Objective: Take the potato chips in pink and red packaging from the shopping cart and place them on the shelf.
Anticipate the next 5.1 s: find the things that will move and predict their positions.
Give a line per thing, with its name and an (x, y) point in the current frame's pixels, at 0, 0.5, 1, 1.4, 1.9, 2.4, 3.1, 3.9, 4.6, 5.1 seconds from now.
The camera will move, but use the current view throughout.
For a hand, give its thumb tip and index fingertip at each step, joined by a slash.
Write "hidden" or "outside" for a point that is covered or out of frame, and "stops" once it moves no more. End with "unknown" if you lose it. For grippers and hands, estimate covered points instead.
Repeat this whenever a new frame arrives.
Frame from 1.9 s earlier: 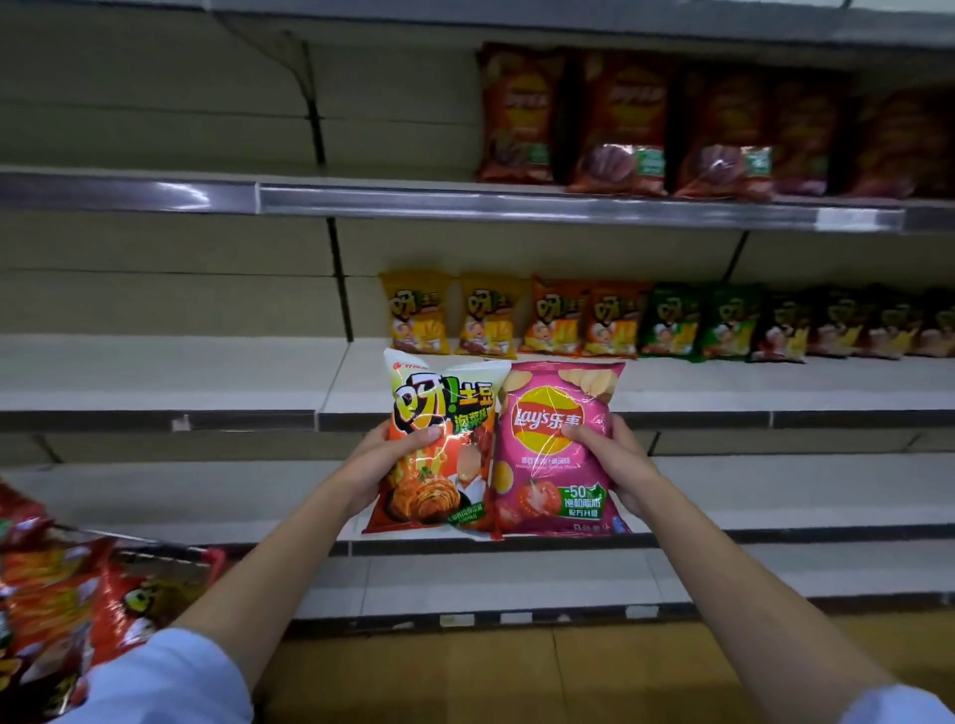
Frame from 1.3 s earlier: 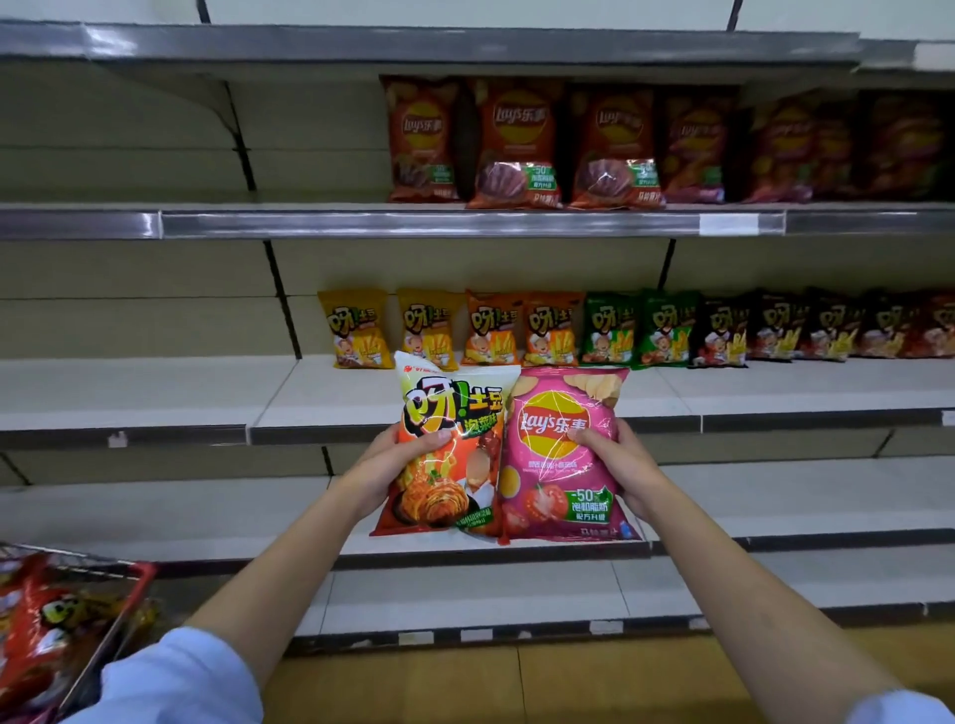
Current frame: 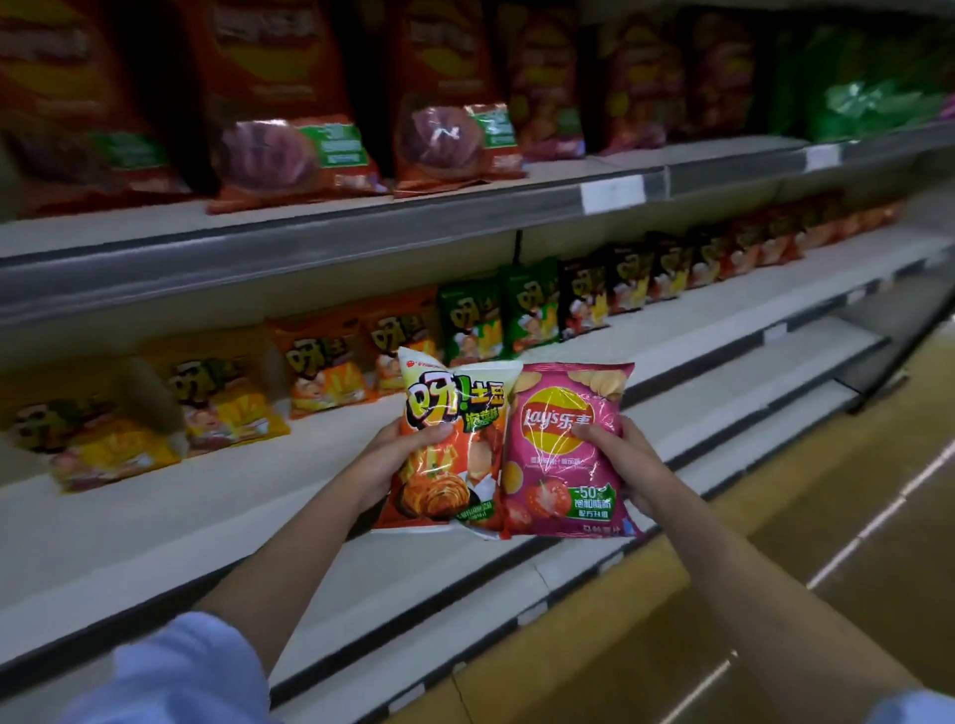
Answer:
orange and white potato snack bag: (449, 446) (684, 394) (884, 370) (945, 329) (932, 201) (802, 165) (743, 103) (731, 87) (721, 74) (740, 84)
pink Lay's chip bag: (566, 448) (792, 417) outside outside outside (909, 155) (828, 102) (780, 78) (746, 90) (787, 78)
left hand: (464, 433)/(451, 415) (712, 382)/(681, 370) (930, 357)/(864, 348) outside/(933, 310) outside/(906, 185) (859, 122)/(775, 145) (771, 53)/(739, 84) unknown
right hand: (568, 428)/(586, 418) (793, 399)/(800, 398) outside outside outside (894, 126)/(870, 127) (819, 76)/(794, 92) (774, 51)/(759, 57) (723, 90)/(699, 102) (770, 88)/(753, 78)

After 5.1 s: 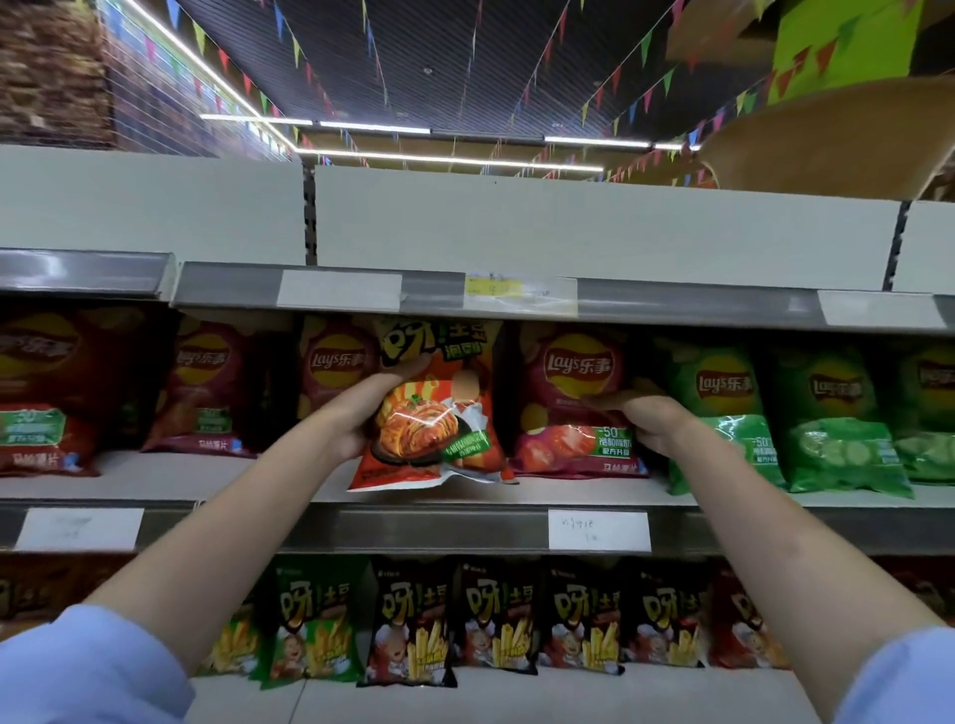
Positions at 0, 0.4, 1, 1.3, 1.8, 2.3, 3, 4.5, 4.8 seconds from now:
orange and white potato snack bag: (433, 406) (520, 426) outside outside outside outside outside outside hidden
pink Lay's chip bag: (577, 400) (597, 411) stops
left hand: (432, 368)/(435, 387) (525, 385)/(522, 399) outside/(915, 611) outside outside outside outside outside outside
right hand: (574, 407)/(585, 389) (599, 397)/(632, 385) outside outside outside outside outside outside outside

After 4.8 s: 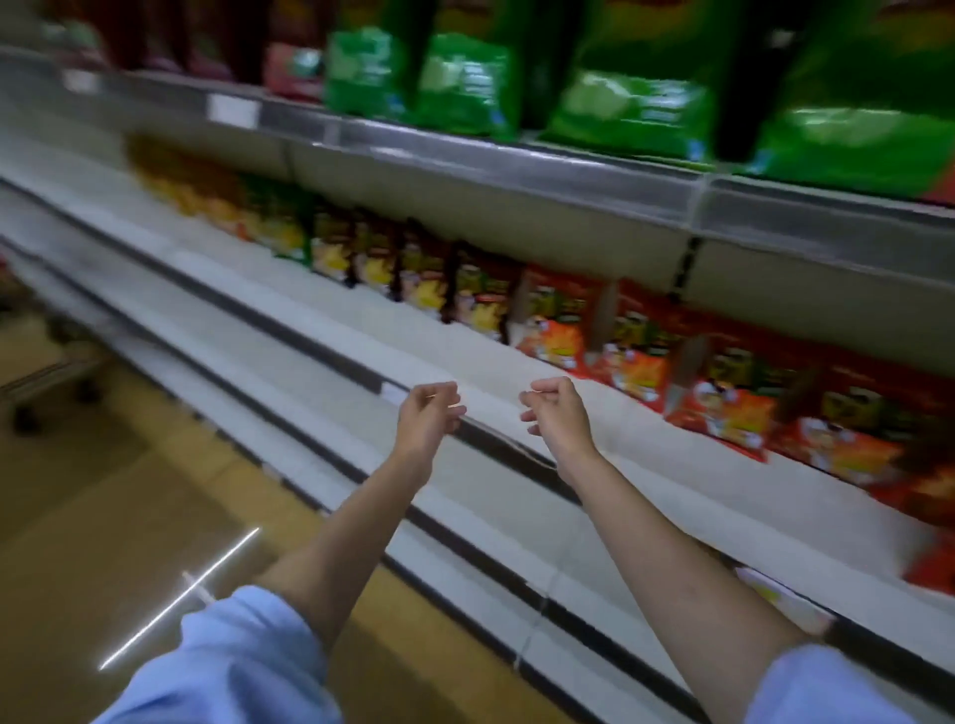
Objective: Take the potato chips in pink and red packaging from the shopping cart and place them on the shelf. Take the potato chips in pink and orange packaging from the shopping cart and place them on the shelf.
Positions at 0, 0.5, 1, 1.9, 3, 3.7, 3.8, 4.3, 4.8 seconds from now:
left hand: (450, 388)/(451, 393) (57, 432)/(62, 431) outside outside outside outside outside outside outside
right hand: (526, 393)/(532, 389) (155, 382)/(164, 377) outside outside outside outside outside outside outside

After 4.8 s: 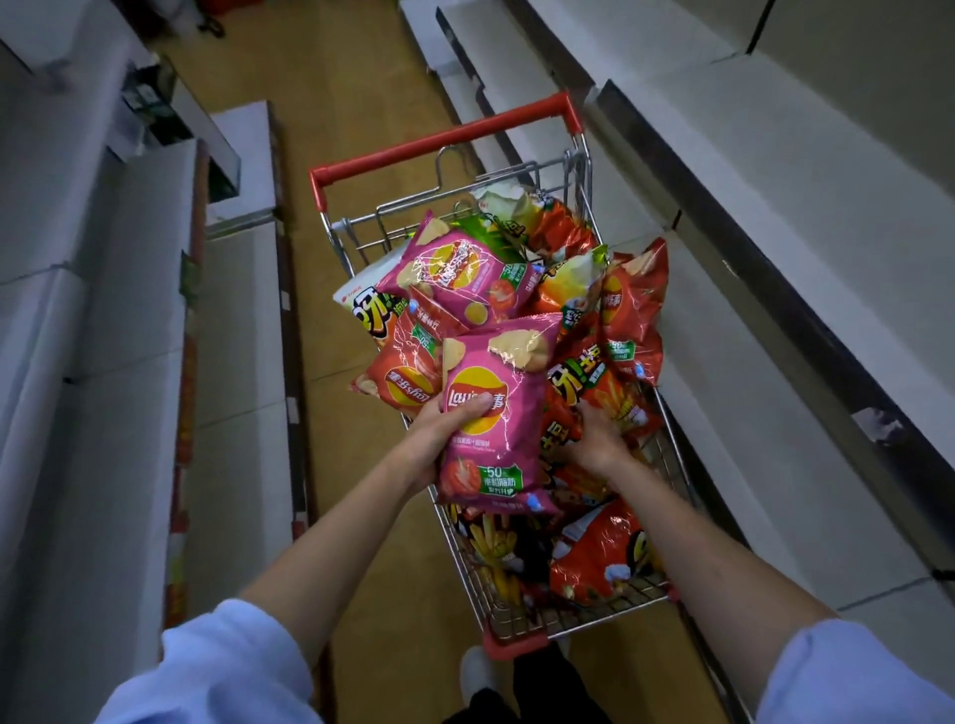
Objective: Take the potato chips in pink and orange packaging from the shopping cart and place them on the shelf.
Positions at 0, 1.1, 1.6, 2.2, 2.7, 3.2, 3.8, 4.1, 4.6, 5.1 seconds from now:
pink Lay's chip bag: (495, 415) (572, 407) (904, 684) hidden hidden hidden hidden hidden hidden hidden
red potato snack bag: (567, 418) (674, 476) outside hidden hidden hidden hidden hidden hidden hidden
left hand: (499, 410)/(492, 395) (538, 436)/(577, 407) outside unknown
right hand: (544, 447)/(578, 400) (680, 412)/(714, 416) outside unknown

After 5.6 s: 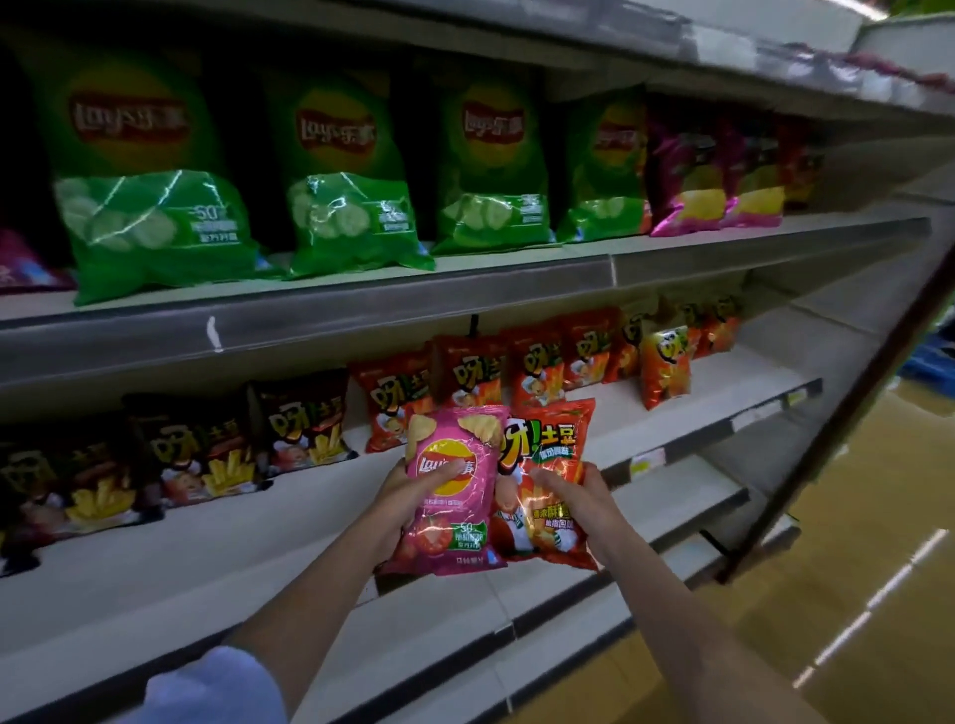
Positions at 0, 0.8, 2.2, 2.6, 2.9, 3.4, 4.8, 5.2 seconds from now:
pink Lay's chip bag: (451, 490) (344, 492) (263, 449) (19, 452) outside outside outside outside
red potato snack bag: (543, 482) (417, 443) (403, 462) (403, 462) (403, 462) (403, 462) (403, 462) hidden
left hand: (471, 467)/(456, 457) (359, 459)/(328, 472) (270, 382)/(238, 344) outside outside outside unknown
right hand: (529, 469)/(556, 463) (408, 446)/(417, 427) (196, 493)/(250, 327) outside/(1, 329) outside outside unknown

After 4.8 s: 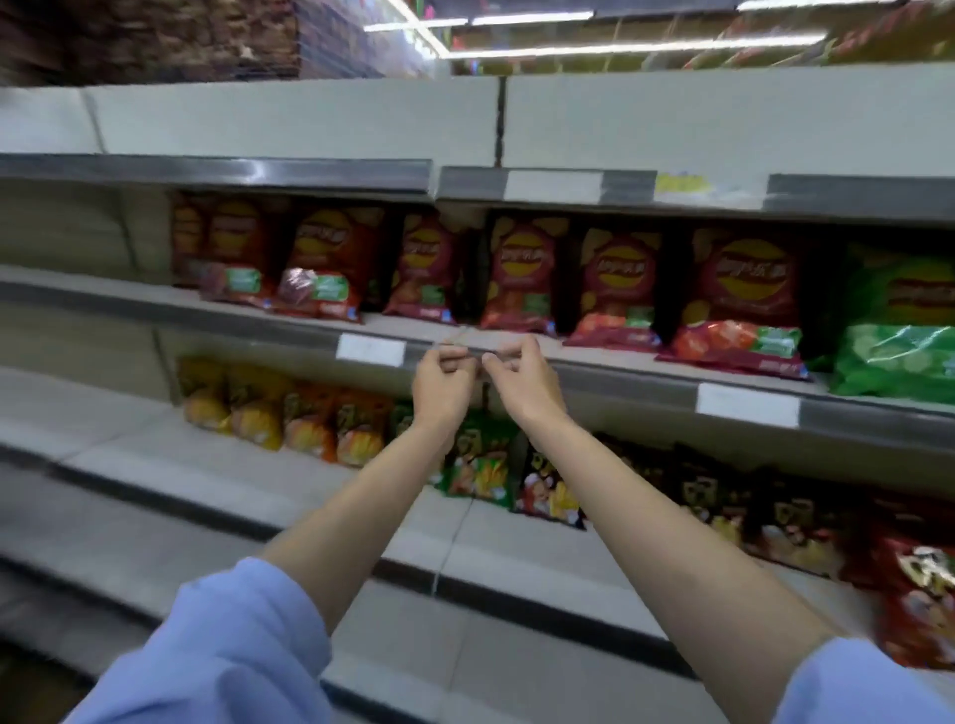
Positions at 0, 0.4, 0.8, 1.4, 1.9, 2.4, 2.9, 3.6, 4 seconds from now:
left hand: (466, 361)/(467, 357) (195, 489)/(195, 489) outside outside outside outside outside outside outside
right hand: (487, 349)/(498, 351) (243, 482)/(257, 492) outside outside outside outside outside outside outside

